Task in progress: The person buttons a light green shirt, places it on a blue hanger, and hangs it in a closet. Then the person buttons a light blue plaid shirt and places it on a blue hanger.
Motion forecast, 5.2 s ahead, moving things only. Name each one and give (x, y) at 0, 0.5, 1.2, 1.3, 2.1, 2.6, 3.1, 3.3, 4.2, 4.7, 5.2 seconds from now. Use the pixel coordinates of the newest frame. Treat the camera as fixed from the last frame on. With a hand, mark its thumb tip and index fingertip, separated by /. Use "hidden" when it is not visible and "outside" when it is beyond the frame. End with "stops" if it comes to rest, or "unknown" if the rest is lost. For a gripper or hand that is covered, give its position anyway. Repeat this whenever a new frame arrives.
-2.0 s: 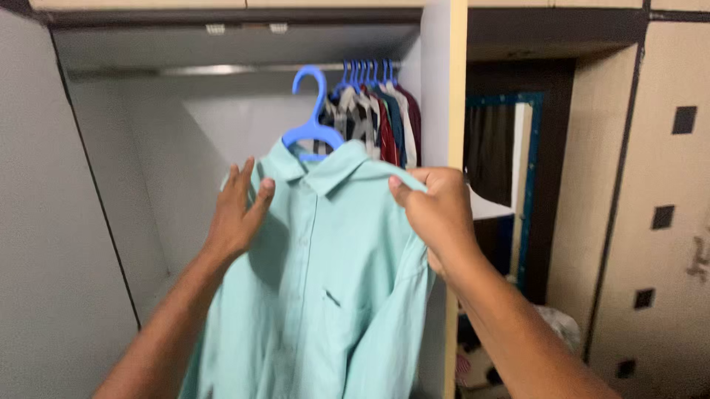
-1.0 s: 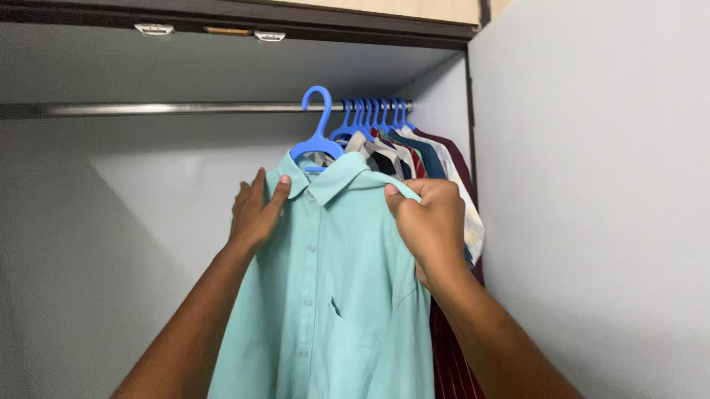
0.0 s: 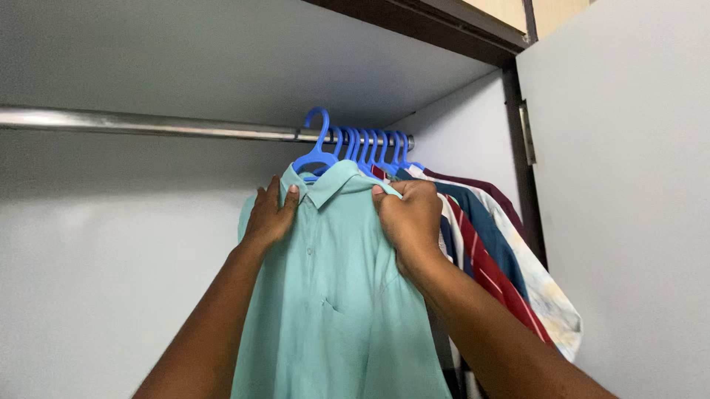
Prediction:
light green shirt: (331, 290) (362, 301) (474, 281) (503, 285) outside hidden hidden hidden hidden hidden hidden
blue plastic hanger: (315, 155) (347, 167) (428, 145) (428, 145) hidden hidden hidden hidden hidden hidden hidden
left hand: (293, 190)/(272, 181) (327, 191)/(315, 188) (378, 232)/(344, 223) (425, 252)/(391, 240) unknown
right hand: (374, 190)/(371, 197) (400, 201)/(401, 216) (565, 200)/(617, 176) (620, 219)/(673, 191) unknown

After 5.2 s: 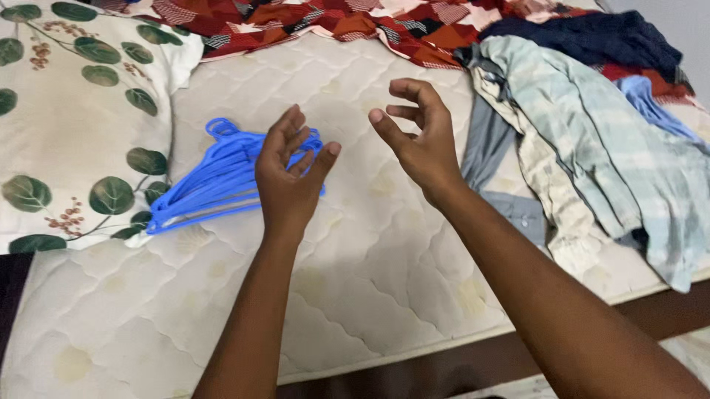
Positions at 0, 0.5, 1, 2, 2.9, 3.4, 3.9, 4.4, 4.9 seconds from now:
light blue plaid shirt: (605, 150) (605, 150) (605, 150) (616, 160) (451, 252) (430, 250) (427, 252) (428, 276) (428, 292)
left hand: (337, 147)/(296, 110) (416, 253)/(365, 205) (511, 199)/(479, 169) (556, 144)/(553, 143) (324, 283)/(329, 268) (333, 267)/(318, 256) (361, 285)/(345, 250) (353, 292)/(366, 266) (375, 285)/(379, 282)
right hand: (371, 116)/(392, 88) (490, 241)/(506, 203) (553, 191)/(569, 175) (646, 147)/(645, 151) (428, 276)/(434, 295) (442, 252)/(466, 236) (455, 262)/(464, 229) (467, 285)/(445, 278) (438, 264)/(441, 281)

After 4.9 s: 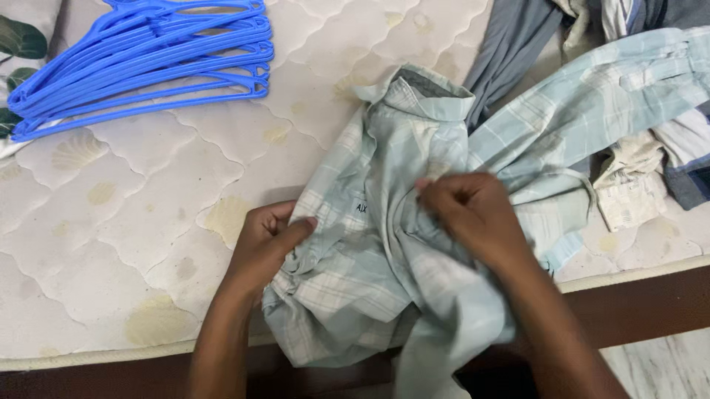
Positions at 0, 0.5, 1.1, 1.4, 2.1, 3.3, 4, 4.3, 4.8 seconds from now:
light blue plaid shirt: (399, 233) (397, 231) (401, 258) (399, 259) (393, 267) outside hidden hidden hidden
left hand: (316, 221)/(326, 217) (305, 238)/(319, 231) (294, 188)/(304, 223) (298, 182)/(281, 153) (318, 193)/(315, 174) (179, 202)/(140, 54) unknown
right hand: (421, 190)/(424, 218) (419, 170)/(435, 129) (426, 159)/(424, 166) (419, 175)/(424, 154) (409, 195)/(415, 160) (652, 46)/(693, 18) unknown

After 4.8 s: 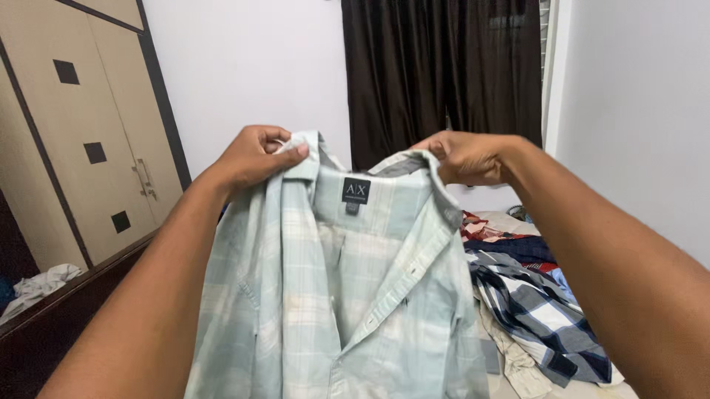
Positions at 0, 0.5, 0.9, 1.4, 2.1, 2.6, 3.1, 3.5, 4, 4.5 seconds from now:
light blue plaid shirt: (338, 288) (370, 280) (371, 273) (384, 268) (381, 283) (377, 315) (376, 338) (373, 337) stops
left hand: (308, 153)/(293, 145) (328, 178)/(312, 173) (314, 161)/(305, 173) (319, 146)/(301, 166) (333, 199)/(320, 211) (334, 255)/(323, 263) (331, 282)/(326, 279) (333, 278)/(328, 270) (361, 306)/(355, 306) (362, 310)/(359, 311)
right hand: (430, 190)/(394, 171) (428, 161)/(421, 146) (426, 139)/(426, 125) (443, 134)/(446, 134) (411, 185)/(415, 182) (393, 245)/(399, 242) (389, 276)/(390, 267) (393, 279)/(388, 276) (378, 311)/(378, 309) (375, 316)/(377, 317)

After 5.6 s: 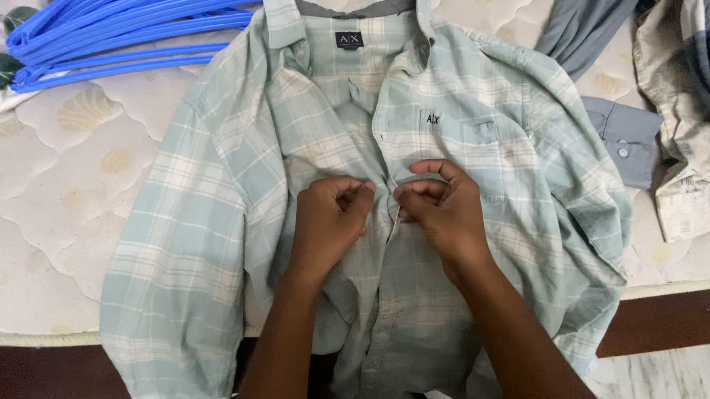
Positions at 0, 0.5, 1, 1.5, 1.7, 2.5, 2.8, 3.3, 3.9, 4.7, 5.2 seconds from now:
light blue plaid shirt: (379, 194) (381, 202) (381, 206) (381, 207) (382, 208) (381, 207) (386, 207) (392, 226) (381, 234) (380, 250) (387, 254)
left hand: (373, 188)/(372, 199) (383, 197)/(383, 195) (384, 206)/(384, 202) (379, 204)/(381, 205) (379, 202)/(382, 203) (375, 192)/(378, 197) (379, 192)/(377, 193) (399, 275)/(369, 257) (367, 283)/(366, 268) (386, 284)/(378, 275) (395, 291)/(388, 286)
right hand: (399, 195)/(409, 171) (396, 197)/(408, 172) (397, 199)/(411, 171) (397, 197)/(419, 172) (398, 197)/(421, 172) (400, 194)/(417, 176) (415, 197)/(428, 180) (406, 277)/(418, 265) (383, 291)/(396, 280) (390, 284)/(392, 275) (398, 289)/(405, 274)

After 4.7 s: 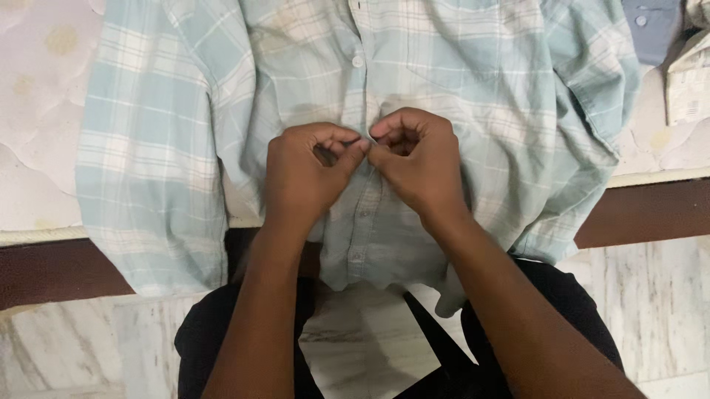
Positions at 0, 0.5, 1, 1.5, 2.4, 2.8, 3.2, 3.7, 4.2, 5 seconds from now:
light blue plaid shirt: (361, 116) (367, 120) (370, 115) (375, 115) (379, 117) (379, 123) (378, 120) (385, 124) (384, 125) (382, 132)
left hand: (366, 146)/(358, 139) (374, 153)/(368, 150) (375, 156)/(368, 152) (376, 151)/(375, 150) (371, 168)/(373, 162) (375, 160)/(374, 163) (370, 193)/(374, 190) (389, 189)/(382, 187) (383, 200)/(376, 190) (384, 203)/(381, 201)
right hand: (370, 148)/(372, 138) (378, 151)/(385, 137) (392, 149)/(413, 112) (393, 148)/(422, 113) (392, 149)/(402, 142) (389, 178)/(398, 173) (384, 214)/(396, 203) (382, 202)/(398, 201) (402, 200)/(415, 179) (398, 197)/(422, 163)

